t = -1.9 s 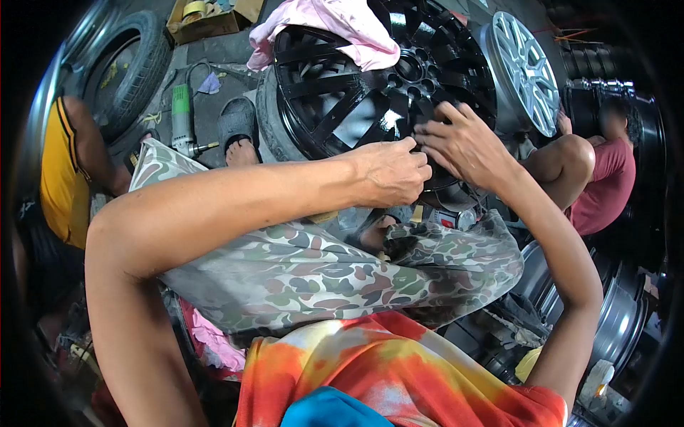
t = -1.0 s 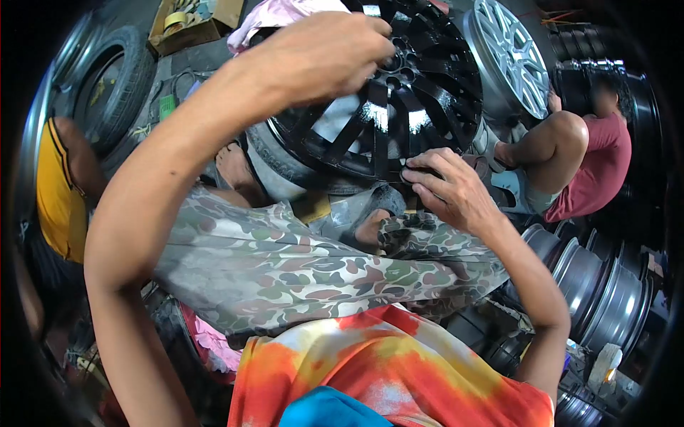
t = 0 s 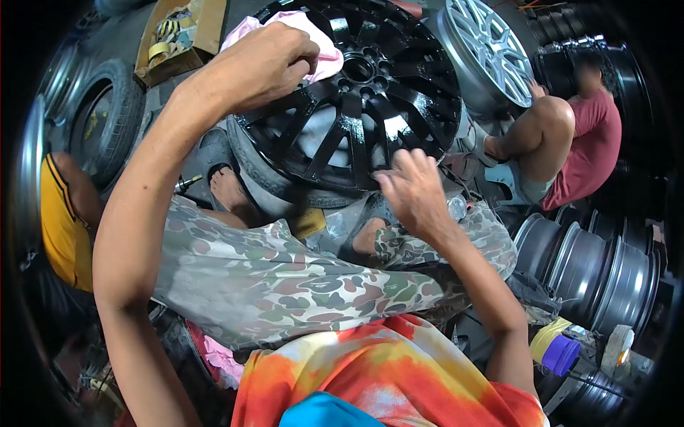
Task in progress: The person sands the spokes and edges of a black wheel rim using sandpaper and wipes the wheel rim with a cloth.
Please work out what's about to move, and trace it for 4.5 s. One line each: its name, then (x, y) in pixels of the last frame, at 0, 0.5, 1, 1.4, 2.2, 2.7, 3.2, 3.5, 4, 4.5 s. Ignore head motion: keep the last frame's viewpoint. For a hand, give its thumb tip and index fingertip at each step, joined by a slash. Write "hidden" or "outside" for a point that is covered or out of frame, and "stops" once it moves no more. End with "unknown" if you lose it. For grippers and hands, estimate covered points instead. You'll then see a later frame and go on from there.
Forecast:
small dark sandpaper piece: (377, 175) (378, 180) (373, 173) (368, 174) (405, 178) (382, 178) (381, 176) (365, 179) (394, 166) (397, 160)
left hand: (299, 63)/(300, 62) (313, 64)/(314, 64) (305, 62)/(304, 62) (305, 63)/(307, 64) (295, 66)/(299, 66) (301, 69)/(303, 69) (308, 70)/(309, 69) (308, 76)/(307, 76) (346, 157)/(358, 151) (345, 150)/(356, 145)
right hand: (381, 179)/(386, 174) (390, 199)/(384, 180) (394, 198)/(381, 175) (385, 197)/(376, 175) (415, 189)/(412, 177) (389, 184)/(391, 172) (388, 188)/(383, 176) (379, 192)/(375, 179) (400, 172)/(400, 163) (397, 164)/(399, 165)

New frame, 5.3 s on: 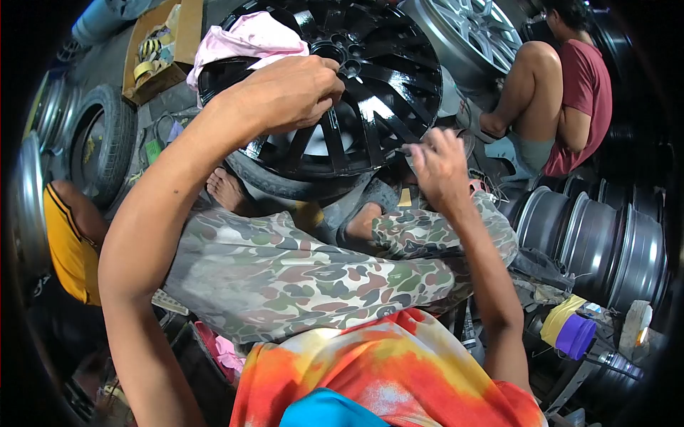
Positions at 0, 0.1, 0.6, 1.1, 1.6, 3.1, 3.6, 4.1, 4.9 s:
black wheel rim: (329, 60) (329, 60) (329, 60) (329, 60) (329, 60) (338, 62) (340, 63) stops
small dark sandpaper piece: (406, 149) (388, 157) (386, 150) (389, 108) (380, 119) (421, 104) (317, 177) (311, 175) (322, 173)
left hand: (321, 97)/(324, 97) (316, 93)/(319, 92) (306, 82)/(307, 82) (308, 75)/(308, 77) (297, 76)/(297, 78) (220, 29)/(207, 43) (210, 53)/(203, 51) (208, 64)/(200, 62) (280, 142)/(272, 139)
right hand: (408, 150)/(416, 152) (386, 166)/(389, 161) (388, 157)/(389, 145) (386, 113)/(385, 134) (392, 130)/(378, 111) (422, 100)/(430, 116) (332, 193)/(322, 177) (325, 186)/(316, 172) (337, 181)/(324, 169)

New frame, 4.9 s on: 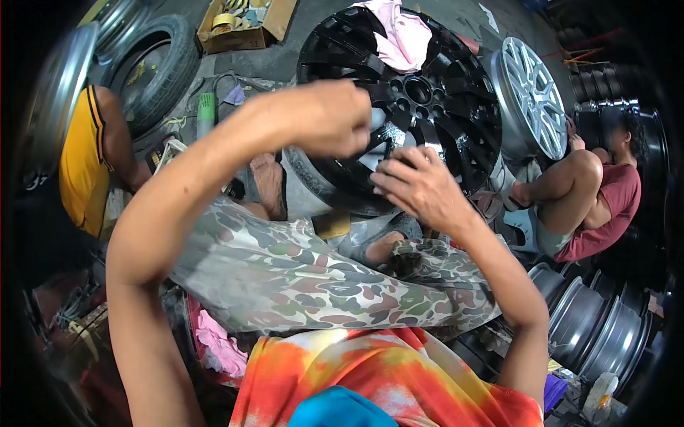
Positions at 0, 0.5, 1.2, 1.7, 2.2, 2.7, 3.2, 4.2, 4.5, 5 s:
light pink cloth: (401, 36) (401, 36) (401, 36) (401, 36) (401, 36) (401, 36) (392, 31) (351, 57) stops
small dark sandpaper piece: (376, 179) (380, 164) (515, 131) (519, 131) (517, 136) (498, 144) (397, 207) (396, 204) (391, 206) (399, 212)
left hand: (360, 137)/(350, 131) (348, 197)/(356, 182) (512, 128)/(504, 115) (521, 126)/(510, 118) (522, 122)/(508, 116) (478, 76)/(470, 80) (400, 58)/(401, 26) (366, 49)/(356, 36) stops
right hand: (386, 191)/(380, 176) (391, 175)/(393, 164) (514, 143)/(512, 133) (520, 143)/(519, 133) (519, 149)/(524, 139) (507, 155)/(503, 157) (410, 233)/(404, 204) (413, 205)/(396, 200) (408, 205)/(392, 199) (410, 232)/(403, 214)

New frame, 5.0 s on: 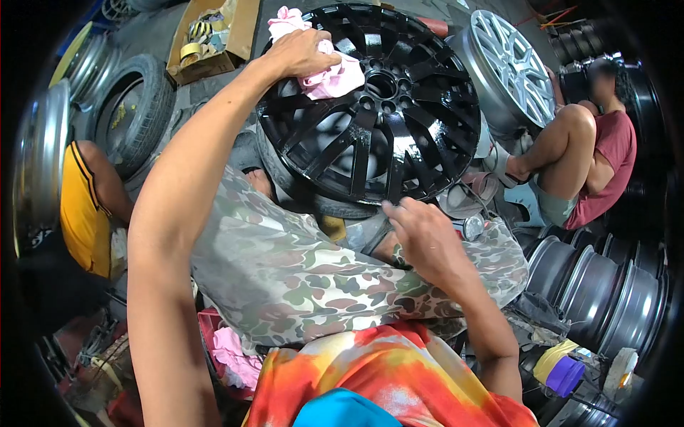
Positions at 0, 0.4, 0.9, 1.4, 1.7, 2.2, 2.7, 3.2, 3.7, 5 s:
light pink cloth: (321, 64) (322, 63) (324, 65) (324, 68) (324, 68) (327, 68) (324, 68) (338, 67) (346, 74) (344, 66)
small dark sandpaper piece: (387, 206) (384, 206) (381, 186) (383, 198) (380, 192) (378, 185) (379, 132) (395, 174) (392, 156) (385, 183)
left hand: (331, 55)/(320, 45) (332, 57)/(322, 41) (338, 59)/(327, 42) (337, 55)/(326, 44) (337, 59)/(326, 39) (336, 58)/(326, 41) (338, 59)/(324, 43) (360, 57)/(348, 47) (342, 74)/(339, 51) (365, 159)/(375, 150)
right hand: (400, 224)/(391, 207) (396, 219)/(389, 205) (395, 202)/(391, 189) (392, 215)/(390, 202) (386, 200)/(385, 192) (378, 191)/(372, 189) (375, 134)/(373, 143) (404, 195)/(400, 173) (400, 158)/(395, 148) (387, 194)/(386, 180)

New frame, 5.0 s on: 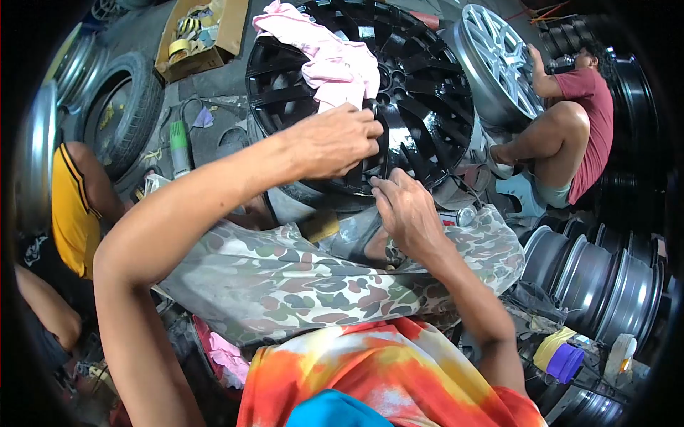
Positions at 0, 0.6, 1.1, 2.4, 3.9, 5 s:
light pink cloth: (329, 58) (329, 58) (341, 60) (304, 18) (305, 24) (304, 24)
small dark sandpaper piece: (375, 183) (373, 185) (384, 198) (415, 92) (401, 67) (406, 81)
left hand: (353, 157)/(364, 148) (348, 148)/(364, 143) (365, 89)/(367, 48) (292, 23)/(291, 10) (298, 30)/(290, 18) (297, 31)/(289, 18)
right hand: (377, 194)/(377, 179) (381, 201)/(376, 184) (395, 208)/(391, 197) (419, 94)/(422, 88) (403, 67)/(404, 65) (409, 78)/(411, 80)

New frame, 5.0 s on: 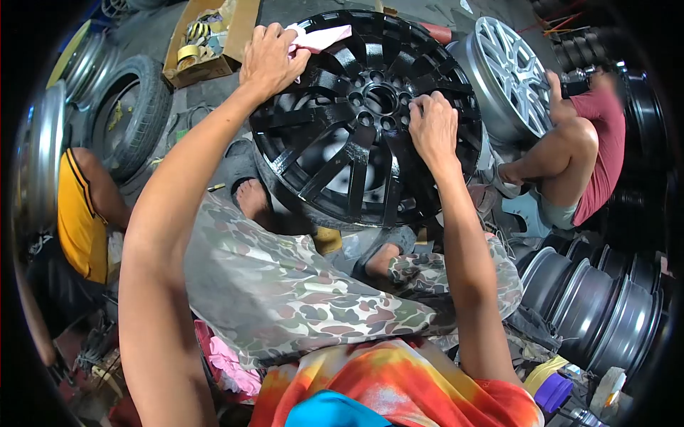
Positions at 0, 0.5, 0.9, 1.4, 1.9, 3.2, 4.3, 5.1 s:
light pink cloth: (311, 41) (313, 39) (313, 39) (312, 39) (321, 45) (313, 136) (304, 131) (272, 107)
small dark sandpaper piece: (414, 104) (412, 105) (412, 100) (411, 117) (469, 163) (392, 63) (396, 83) (485, 130)
left hand: (303, 49)/(295, 34) (302, 45)/(293, 33) (302, 49)/(294, 35) (299, 50)/(294, 34) (356, 33)/(356, 16) (336, 232)/(340, 222) (324, 225)/(319, 214) (279, 91)/(275, 94)
right hand: (416, 101)/(418, 102) (410, 100)/(413, 102) (412, 98)/(416, 102) (411, 115)/(414, 115) (468, 167)/(469, 157) (398, 70)/(392, 57) (403, 91)/(398, 78) (482, 125)/(475, 133)

